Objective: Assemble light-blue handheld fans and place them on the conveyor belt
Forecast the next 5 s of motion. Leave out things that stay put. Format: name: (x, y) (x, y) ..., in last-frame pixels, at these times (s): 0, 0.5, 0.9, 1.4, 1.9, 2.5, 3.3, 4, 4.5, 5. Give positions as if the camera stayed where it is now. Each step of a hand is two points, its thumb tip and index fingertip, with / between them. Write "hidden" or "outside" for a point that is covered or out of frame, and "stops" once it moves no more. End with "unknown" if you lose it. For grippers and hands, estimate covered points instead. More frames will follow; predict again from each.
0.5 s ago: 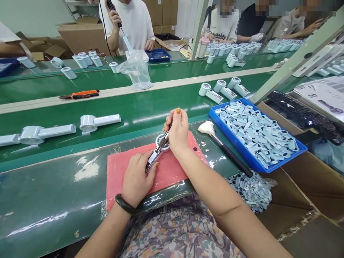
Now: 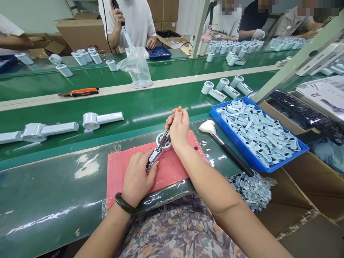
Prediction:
light-blue handheld fan body: (156, 152) (156, 152) (156, 151) (156, 152) (157, 151) (156, 153) (157, 150) (165, 147) (202, 136) (238, 124)
slim dark metal prying tool: (166, 135) (165, 136) (166, 136) (174, 131) (170, 130) (163, 133) (171, 138) (200, 142) (327, 104) hidden
small light-blue fan handle cover plate: (153, 156) (153, 156) (153, 156) (154, 155) (154, 154) (154, 155) (170, 121) (186, 158) hidden hidden
left hand: (155, 161)/(155, 150) (156, 162)/(155, 151) (156, 162)/(155, 151) (156, 162)/(155, 151) (156, 161)/(155, 151) (155, 162)/(155, 150) (156, 162)/(155, 151) (160, 156)/(174, 148) unknown
right hand: (179, 105)/(172, 113) (177, 106)/(170, 114) (176, 107)/(169, 116) (183, 106)/(178, 106) (176, 103)/(174, 105) (164, 107)/(163, 111) (176, 115)/(175, 115) (205, 129)/(205, 127) (330, 107)/(331, 111) (305, 115)/(299, 110)

